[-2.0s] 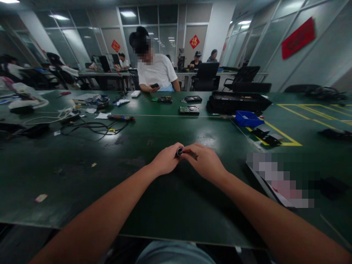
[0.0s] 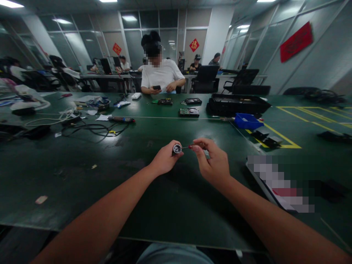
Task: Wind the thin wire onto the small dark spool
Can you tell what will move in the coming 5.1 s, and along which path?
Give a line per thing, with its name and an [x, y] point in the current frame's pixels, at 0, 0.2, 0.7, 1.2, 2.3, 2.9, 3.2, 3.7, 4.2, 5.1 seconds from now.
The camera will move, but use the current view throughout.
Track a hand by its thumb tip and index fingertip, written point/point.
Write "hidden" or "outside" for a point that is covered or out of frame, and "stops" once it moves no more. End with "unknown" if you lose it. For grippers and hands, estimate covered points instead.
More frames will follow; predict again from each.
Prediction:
right hand: [196, 147]/[193, 141] [194, 147]/[194, 145] [192, 152]/[190, 149] [204, 137]/[199, 139] [191, 152]/[192, 150] [205, 135]/[199, 139] [205, 138]/[200, 140] [197, 142]/[196, 143] [188, 152]/[193, 151] [206, 136]/[201, 140]

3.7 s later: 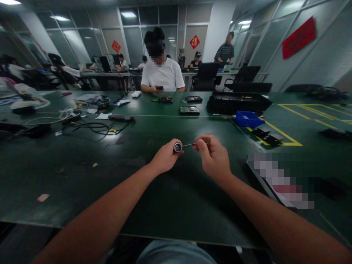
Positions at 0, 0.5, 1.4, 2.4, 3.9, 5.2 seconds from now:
right hand: [198, 140]/[196, 140] [189, 149]/[193, 148] [207, 133]/[201, 138] [188, 150]/[196, 154] [203, 139]/[199, 138] [208, 133]/[202, 136]

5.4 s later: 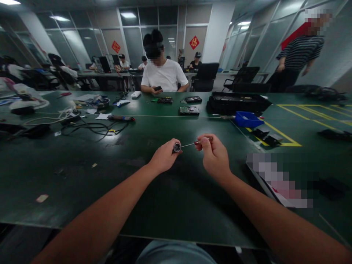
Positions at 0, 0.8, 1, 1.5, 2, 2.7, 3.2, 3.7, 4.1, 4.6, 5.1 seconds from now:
small red-handled screwdriver: [196, 143] [191, 147] [192, 147] [191, 147] [190, 147] [193, 146] [193, 145] [194, 147] [195, 148] [198, 146] hidden
small round metal spool insert: [177, 147] [177, 148] [177, 148] [177, 147] [177, 147] [177, 149] [179, 151] [178, 151] [184, 165] stops
right hand: [203, 137]/[198, 139] [195, 145]/[191, 144] [194, 145]/[191, 143] [193, 145]/[190, 143] [191, 146]/[187, 144] [197, 142]/[193, 143] [197, 142]/[193, 143] [196, 142]/[193, 143] [196, 141]/[194, 143] [194, 145]/[191, 146] [184, 171]/[186, 166]

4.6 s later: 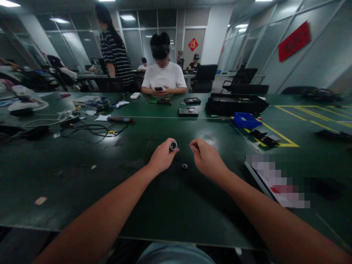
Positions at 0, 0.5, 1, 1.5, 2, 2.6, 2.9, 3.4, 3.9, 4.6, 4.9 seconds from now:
black cylindrical housing with silver rim: [173, 146] [173, 147] [174, 147] [177, 150] [181, 154] [181, 157] [181, 159] [173, 146] stops
small red-handled screwdriver: [197, 147] hidden hidden hidden [192, 151] [194, 153] [193, 154] [195, 147] [191, 146] [190, 147] [192, 144]
small round metal spool insert: [185, 166] [185, 166] [186, 165] [181, 154] hidden hidden hidden [173, 146] [175, 148] stops
left hand: [177, 149]/[176, 145] [178, 150]/[177, 146] [178, 151]/[177, 147] [179, 154]/[182, 150] [183, 158]/[187, 153] [184, 160]/[186, 157] [184, 162]/[186, 157] [178, 150]/[177, 146] stops
right hand: [193, 146]/[190, 147] [183, 172]/[185, 167] [189, 166]/[184, 167] [185, 155]/[181, 153] [185, 154]/[186, 150] [184, 156]/[186, 155] [185, 156]/[186, 153] [191, 146]/[189, 146] [194, 145]/[192, 141] [191, 150]/[188, 145] [195, 143]/[193, 140]

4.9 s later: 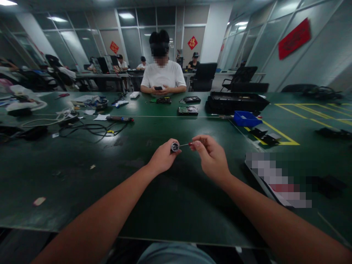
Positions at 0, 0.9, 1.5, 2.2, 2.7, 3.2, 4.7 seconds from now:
small red-handled screwdriver: [191, 144] [191, 146] [189, 148] [197, 141] [190, 148] [189, 148] [198, 142]
right hand: [195, 142]/[192, 139] [189, 146]/[193, 147] [190, 151]/[187, 149] [206, 133]/[200, 136] [188, 146]/[198, 153] [187, 149]/[191, 147] [204, 134]/[200, 137]

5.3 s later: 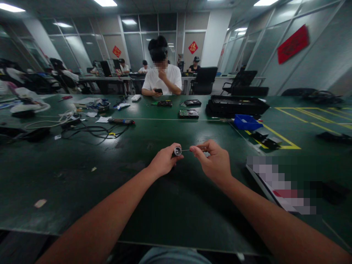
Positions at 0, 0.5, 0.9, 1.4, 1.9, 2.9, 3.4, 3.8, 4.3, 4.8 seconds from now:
right hand: [191, 147]/[197, 150] [192, 152]/[190, 153] [201, 141]/[196, 143] [202, 141]/[198, 142] [203, 141]/[199, 141] [191, 153]/[190, 151] [197, 144]/[193, 144] [204, 138]/[200, 141] [192, 148]/[194, 149] [204, 138]/[198, 141]

